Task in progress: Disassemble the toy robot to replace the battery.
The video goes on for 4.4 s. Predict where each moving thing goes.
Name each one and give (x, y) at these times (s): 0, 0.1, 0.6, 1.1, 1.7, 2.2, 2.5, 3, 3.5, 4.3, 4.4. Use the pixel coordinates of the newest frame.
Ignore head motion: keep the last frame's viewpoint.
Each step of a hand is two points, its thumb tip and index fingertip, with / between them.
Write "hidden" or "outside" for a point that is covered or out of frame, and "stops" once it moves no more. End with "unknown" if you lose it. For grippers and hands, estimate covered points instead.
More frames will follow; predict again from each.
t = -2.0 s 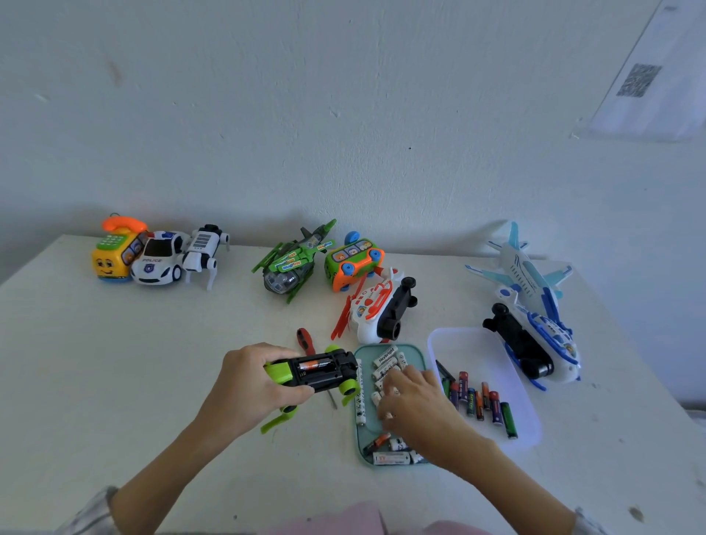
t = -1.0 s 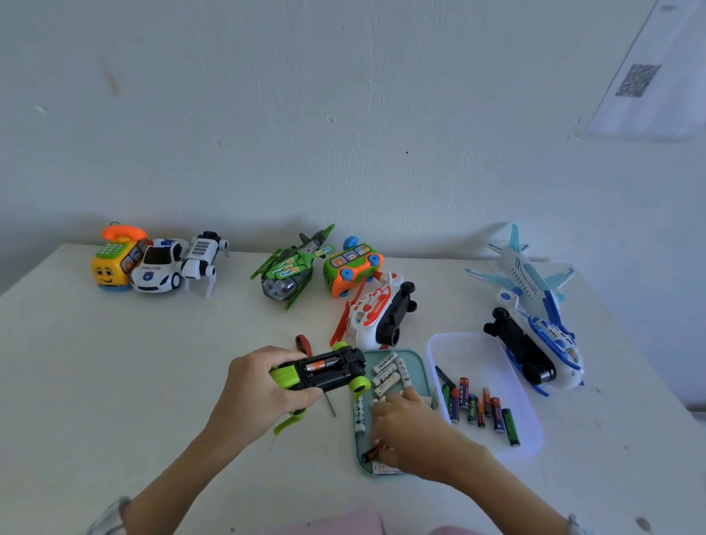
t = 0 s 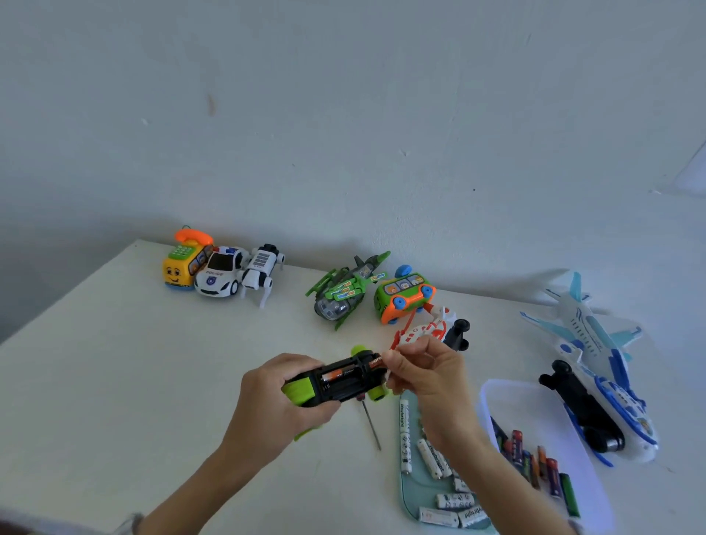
green and black robot dog: (334, 383) (325, 381) (262, 382) (237, 368) (233, 326) (257, 338) (271, 353) (271, 364) (268, 361) (266, 358) (270, 344)
orange and black battery: (375, 363) (350, 364) (267, 372) (235, 366) hidden hidden hidden hidden hidden hidden hidden
lime green robot cover: hidden hidden (297, 404) (297, 404) (315, 370) (338, 348) (346, 338) (288, 349) (281, 354) (270, 348) (274, 332)
left hand: (338, 411)/(331, 373) (326, 407)/(321, 369) (268, 404)/(266, 367) (243, 390)/(234, 362) (208, 358)/(242, 335) (232, 371)/(251, 337) (243, 392)/(263, 349) (238, 406)/(263, 351) (241, 396)/(261, 351) (273, 333)/(289, 353) (268, 330)/(288, 337)
right hand: (383, 356)/(401, 358) (358, 356)/(375, 362) (280, 367)/(296, 387) (248, 377)/(264, 365) (317, 375)/(320, 376) (338, 359)/(333, 340) (332, 343)/(343, 335) (287, 355)/(288, 319) (274, 387)/(284, 337) (276, 354)/(284, 322) (275, 343)/(297, 296)

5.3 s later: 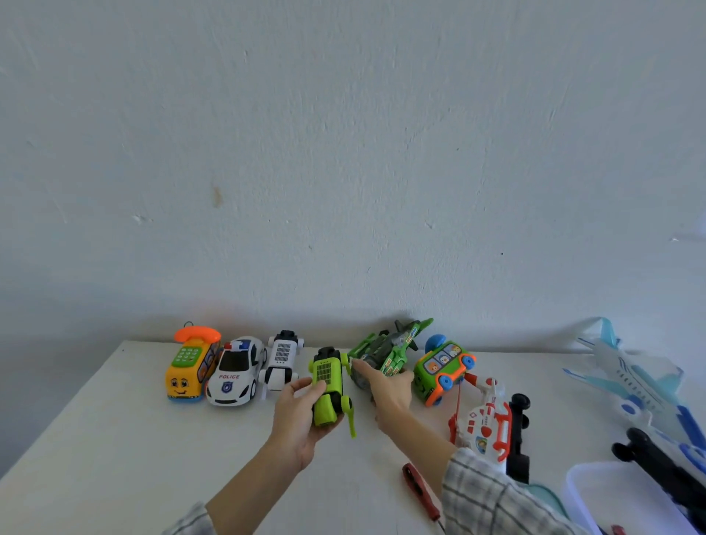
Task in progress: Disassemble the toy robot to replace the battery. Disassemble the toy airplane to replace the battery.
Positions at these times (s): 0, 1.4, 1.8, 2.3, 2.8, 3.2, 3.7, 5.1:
green and black robot dog: (328, 386) (328, 362) (334, 360) (332, 359) (328, 354) (326, 354) (327, 355) (326, 368)
lime green robot cover: (328, 375) (328, 353) (334, 354) (333, 354) (328, 349) (326, 351) (327, 350) (327, 359)
green toy helicopter: (385, 353) (392, 376) (397, 376) (400, 377) (402, 377) (402, 378) (405, 380) (321, 526)
red-handled screwdriver: (431, 511) (431, 511) (431, 511) (431, 511) (431, 511) (431, 511) (431, 511) (421, 479)
left hand: (326, 387)/(316, 382) (324, 358)/(318, 350) (343, 355)/(324, 341) (338, 387)/(342, 349) (313, 414)/(328, 368) (319, 391)/(333, 350) (327, 411)/(336, 353) outside/(319, 503)
right hand: (354, 361)/(393, 370) (386, 412)/(414, 392) (389, 412)/(418, 396) (391, 414)/(420, 398) (391, 412)/(422, 398) (390, 411)/(421, 398) (397, 402)/(418, 399) (423, 510)/(419, 482)

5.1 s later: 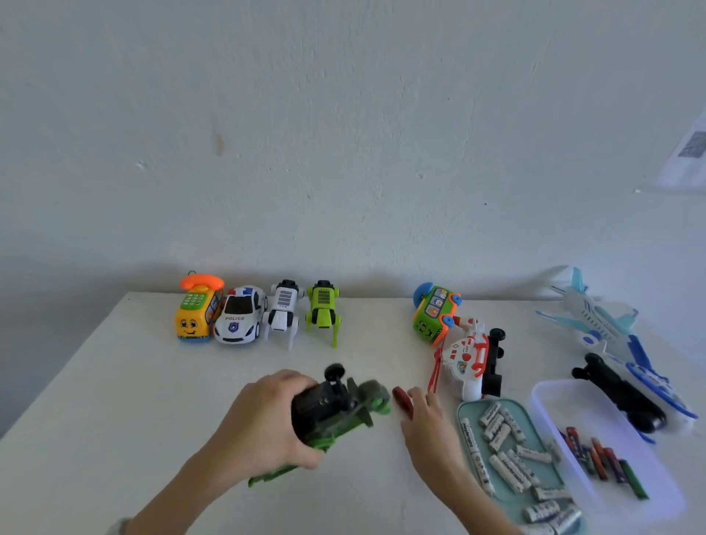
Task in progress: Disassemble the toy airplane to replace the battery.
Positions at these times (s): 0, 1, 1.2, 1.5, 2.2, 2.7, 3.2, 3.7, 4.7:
green toy helicopter: (329, 417) (387, 461) (389, 462) (388, 460) (389, 457) (389, 453) stops
red-handled screwdriver: (408, 410) (466, 408) (458, 418) (448, 423) (437, 411) (433, 400) (444, 395) (433, 393) (429, 388)
black battery cover: (317, 404) (383, 450) (385, 452) (384, 451) (383, 449) (384, 444) stops
left hand: (324, 464)/(326, 402) (411, 469)/(391, 437) (401, 466)/(384, 442) (399, 464)/(382, 440) (396, 461)/(381, 439) (397, 454)/(381, 435) stops
right hand: (411, 419)/(408, 399) (464, 389)/(483, 380) (457, 397)/(477, 374) (438, 402)/(460, 378) (430, 398)/(446, 376) (424, 387)/(440, 356) (449, 368)/(464, 358) (430, 360)/(445, 353) (432, 359)/(439, 344)

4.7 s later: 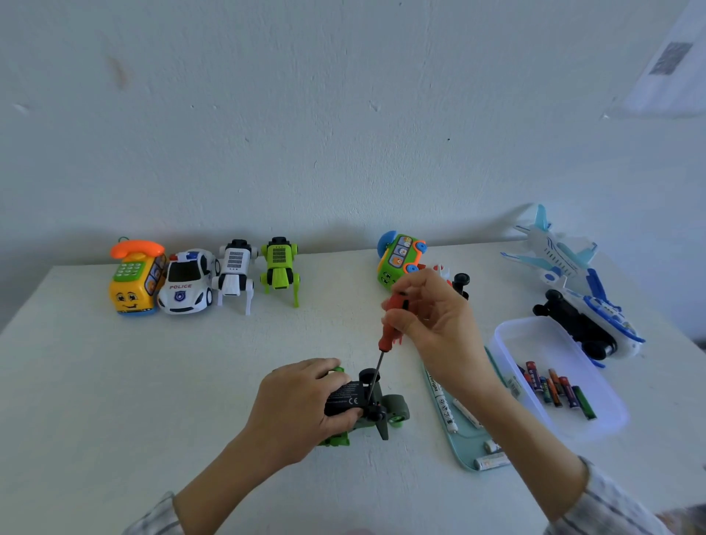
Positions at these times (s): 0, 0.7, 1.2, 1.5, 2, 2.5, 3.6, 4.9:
right hand: (389, 313)/(394, 297) (371, 323)/(396, 304) (396, 310)/(404, 307) (393, 312)/(403, 309) (386, 303)/(397, 301) (394, 303)/(398, 295) (371, 314)/(385, 304) (387, 309)/(395, 301)

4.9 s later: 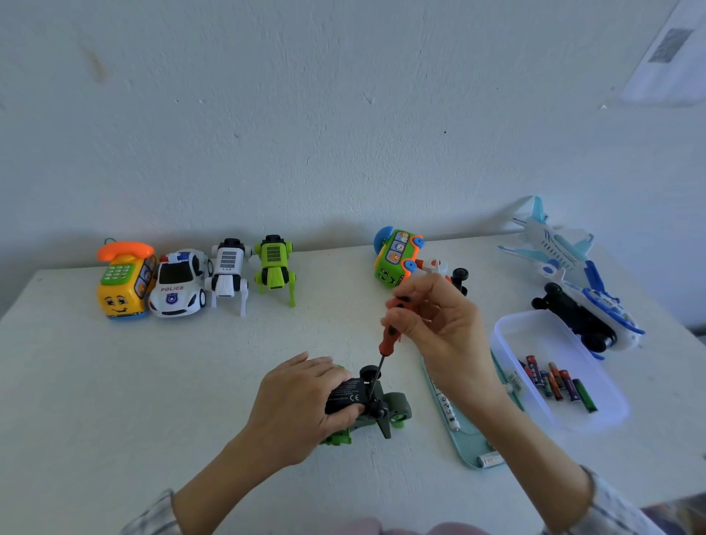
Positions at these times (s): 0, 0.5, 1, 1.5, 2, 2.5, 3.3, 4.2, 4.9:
red-handled screwdriver: (386, 347) (385, 346) (390, 344) (390, 349) (391, 347) (380, 343) (384, 343) (390, 341) (430, 356)
right hand: (388, 310)/(397, 302) (398, 305)/(391, 297) (397, 306)/(401, 295) (386, 314)/(402, 307) (397, 309)/(401, 298) (385, 308)/(386, 293) (389, 302)/(385, 291) (376, 333)/(381, 302) (434, 335)/(451, 322)

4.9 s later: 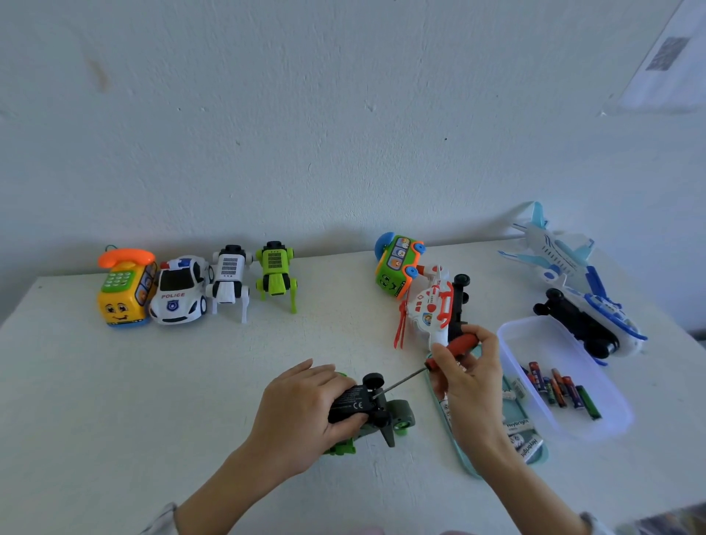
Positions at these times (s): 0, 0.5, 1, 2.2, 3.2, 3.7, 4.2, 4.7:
green toy helicopter: (357, 411) (350, 417) (347, 425) (368, 428) (387, 434) (382, 433) (379, 428) (381, 427)
red-handled screwdriver: (432, 364) (431, 367) (410, 382) (401, 408) (569, 345) (392, 373) (360, 372) (362, 370)
black battery cover: (351, 402) (310, 401) (308, 406) (345, 411) (343, 421) (341, 416) (340, 411) (342, 409)
red battery: hidden (346, 400) (345, 408) (377, 406) (580, 426) stops
red battery: hidden (351, 412) (344, 419) (370, 423) (385, 433) (384, 431) stops
left hand: (367, 417)/(358, 400) (341, 404)/(332, 374) (350, 438)/(326, 388) (391, 437)/(362, 395) (392, 456)/(372, 396) (391, 460)/(365, 398) (390, 444)/(364, 402) (390, 444)/(368, 405)
right hand: (436, 343)/(454, 329) (434, 346)/(461, 328) (395, 380)/(413, 349) (381, 400)/(390, 399) (555, 342)/(573, 361) (377, 332)/(387, 346) (329, 344)/(348, 350) (337, 329)/(352, 343)

